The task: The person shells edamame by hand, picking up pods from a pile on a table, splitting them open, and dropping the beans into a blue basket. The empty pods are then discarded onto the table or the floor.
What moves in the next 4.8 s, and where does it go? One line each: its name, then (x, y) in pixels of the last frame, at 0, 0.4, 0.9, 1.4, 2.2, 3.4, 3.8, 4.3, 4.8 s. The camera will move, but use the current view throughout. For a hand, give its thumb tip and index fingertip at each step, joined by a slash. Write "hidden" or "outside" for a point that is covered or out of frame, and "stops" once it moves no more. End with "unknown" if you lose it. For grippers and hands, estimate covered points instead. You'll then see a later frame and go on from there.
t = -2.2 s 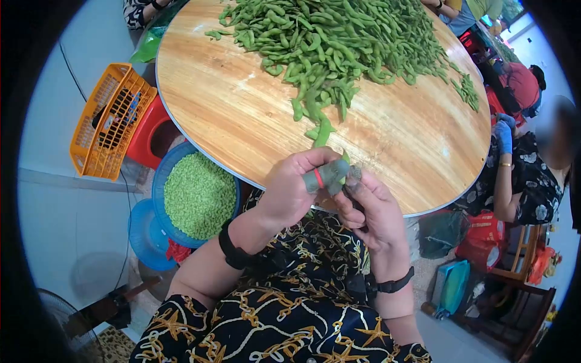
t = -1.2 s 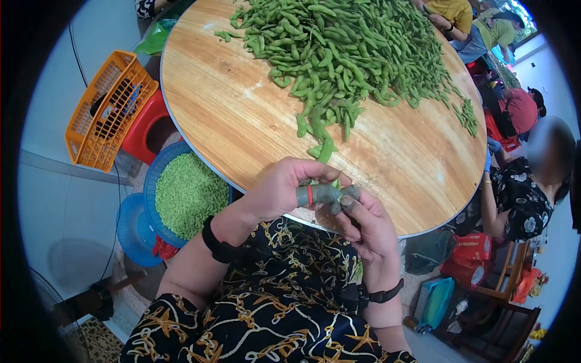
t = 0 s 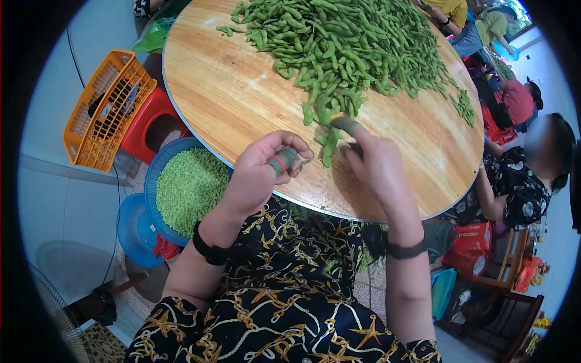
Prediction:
green edamame pod: hidden (329, 141) (336, 138) (334, 154) (338, 157) (355, 194) (354, 178) (344, 180) (346, 196)
left hand: (296, 152)/(302, 144) (308, 156)/(318, 134) (326, 151)/(332, 139) (336, 156)/(339, 156) (352, 173)/(347, 153) (356, 183)/(371, 168) (341, 170)/(340, 157) (332, 192)/(337, 174) (329, 190)/(339, 188)
right hand: (347, 149)/(344, 137) (347, 152)/(350, 145) (345, 158)/(345, 157) (357, 173)/(345, 184) (349, 178)/(346, 176) (367, 169)/(363, 168) (372, 162)/(370, 167) (349, 171)/(349, 176) (360, 176)/(354, 184)

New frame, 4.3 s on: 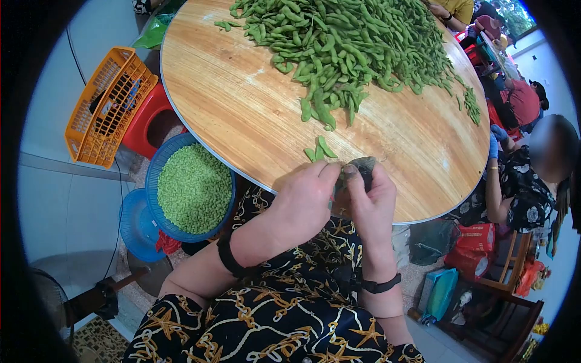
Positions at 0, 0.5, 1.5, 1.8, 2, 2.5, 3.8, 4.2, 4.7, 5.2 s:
green edamame pod: (341, 180) (343, 197) hidden hidden hidden hidden hidden hidden hidden hidden
green edamame pod: (327, 147) (327, 147) (336, 156) (335, 161) (334, 163) (334, 175) (346, 171) (339, 187) hidden hidden
green edamame pod: (310, 155) (310, 155) (310, 155) (310, 155) (310, 155) (310, 155) (310, 155) (310, 155) (308, 158) (321, 172)
left hand: (329, 192)/(335, 173) (324, 190)/(336, 188) (331, 161)/(335, 155) (330, 163)/(330, 159) (331, 170)/(327, 167) (331, 175)/(326, 177) (348, 190)/(350, 197) (349, 200)/(349, 206) (186, 181)/(188, 175) (310, 193)/(340, 175)
right hand: (347, 171)/(347, 176) (358, 176)/(351, 185) (359, 168)/(339, 174) (351, 179)/(336, 191) (348, 181)/(334, 191) (349, 184)/(338, 194) (356, 162)/(356, 168) (359, 180)/(353, 181) (306, 167)/(321, 151) (339, 178)/(336, 179)

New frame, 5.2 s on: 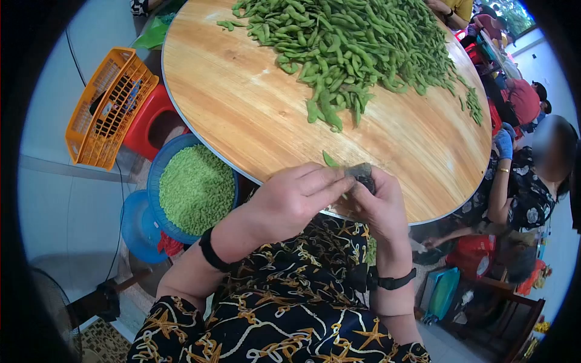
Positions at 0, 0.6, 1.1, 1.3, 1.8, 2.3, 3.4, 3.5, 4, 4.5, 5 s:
green edamame pod: (328, 174) (344, 193) (330, 212) (330, 210) (329, 206) hidden hidden hidden hidden hidden hidden
green edamame pod: (330, 160) (330, 160) (330, 160) (330, 160) (331, 159) (333, 168) (341, 181) (341, 181) (333, 189) hidden hidden
left hand: (319, 195)/(350, 177) (342, 190)/(340, 183) (338, 196)/(340, 194) (332, 199)/(333, 187) (320, 207)/(331, 184) (333, 175)/(327, 169) (336, 184)/(336, 170) (332, 182)/(336, 164) (324, 179)/(330, 166) (297, 163)/(299, 150) (334, 187)/(337, 181)
right hand: (348, 180)/(345, 181) (361, 197)/(342, 204) (348, 202)/(341, 213) (338, 197)/(330, 206) (341, 170)/(348, 162) (356, 187)/(346, 206) (358, 172)/(351, 173) (350, 176)/(345, 179) (341, 171)/(337, 178) (313, 111)/(323, 108) (386, 134)/(381, 134)

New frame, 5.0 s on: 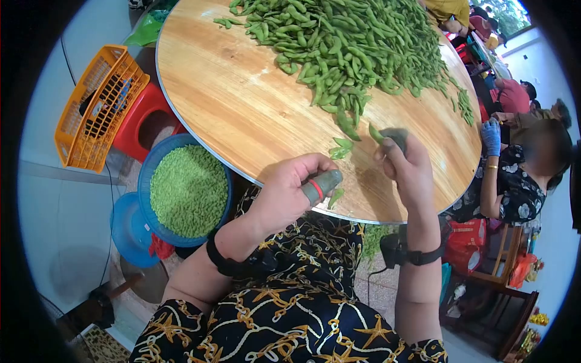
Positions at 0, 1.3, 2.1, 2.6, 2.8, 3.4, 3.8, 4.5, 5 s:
green edamame pod: (376, 134) (348, 176) (363, 179) (370, 176) (375, 180) (370, 189) (366, 196) (350, 194) (310, 205)
handful of shelled beans: hidden hidden (337, 178) (336, 182) (336, 184) (336, 189) (331, 201) (327, 198) (287, 204)
left hand: (338, 189)/(340, 183) (353, 181)/(356, 177) (360, 188)/(356, 173) (343, 175)/(349, 169) (328, 184)/(337, 176) (358, 201)/(358, 191) (353, 199)/(359, 182) (348, 210)/(347, 197) (307, 220)/(300, 211)
right hand: (387, 136)/(381, 137) (359, 193)/(346, 202) (361, 197)/(365, 199) (387, 188)/(378, 194) (385, 190)/(377, 196) (369, 202)/(362, 207) (378, 199)/(367, 204) (355, 208)/(359, 209) (315, 224)/(317, 226)

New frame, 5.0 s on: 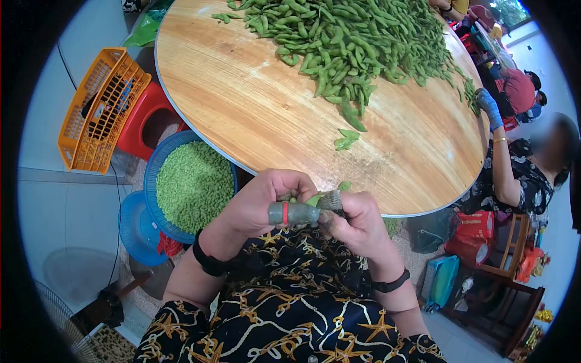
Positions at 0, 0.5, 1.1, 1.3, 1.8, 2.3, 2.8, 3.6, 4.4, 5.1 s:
green edamame pod: hidden hidden (377, 162) (374, 164) (372, 164) (369, 179) (363, 172) (358, 172) hidden hidden
dark green edamame pod: (352, 117) (352, 117) (352, 117) (352, 117) (352, 117) (352, 117) (352, 117) (352, 117) (346, 164) (339, 173)
left hand: (312, 215)/(305, 206) (186, 188)/(191, 172) (370, 173)/(368, 158) (370, 174)/(367, 168) (366, 168)/(362, 170) (364, 184)/(363, 188) (366, 176)/(362, 182) (337, 181)/(350, 168) (357, 154)/(354, 157) (352, 172)/(357, 173)
right hand: (321, 219)/(323, 221) (360, 139)/(364, 131) (385, 169)/(383, 167) (382, 174)/(374, 186) (387, 189)/(373, 207) (379, 195)/(367, 205) (365, 196)/(356, 212) (371, 183)/(363, 193) (378, 176)/(360, 182) (361, 188)/(355, 200)

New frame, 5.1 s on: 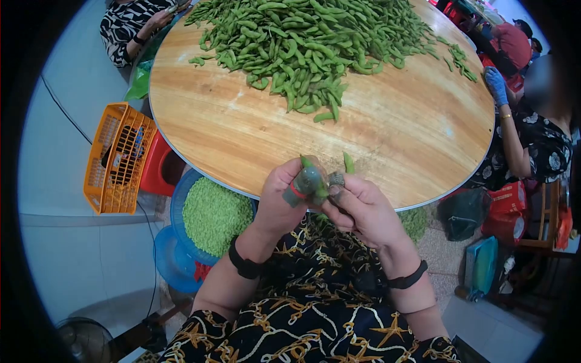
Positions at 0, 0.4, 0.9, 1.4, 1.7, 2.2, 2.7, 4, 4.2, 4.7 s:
dark green edamame pod: (315, 180) (317, 169) (332, 165) (340, 161) (332, 147) (345, 195) (339, 188) (341, 180) (344, 165) (338, 211)
handful of shelled beans: hidden hidden (316, 171) (323, 167) (323, 166) (322, 164) (321, 162) (272, 167) (265, 168) hidden
left hand: (312, 177)/(321, 176) (336, 179)/(329, 171) (337, 176)/(333, 156) (337, 172)/(339, 148) (328, 154)/(337, 139) (331, 198)/(361, 172) (338, 179)/(339, 166) (324, 194)/(320, 188) (278, 171)/(275, 157) (203, 207)/(203, 195)
right hand: (332, 190)/(328, 203) (340, 186)/(342, 194) (349, 176)/(347, 182) (345, 161)/(346, 162) (340, 156)/(345, 153) (353, 167)/(349, 171) (348, 156)/(346, 165) (343, 160)/(339, 173) (358, 147)/(352, 155) (338, 111)/(348, 105)

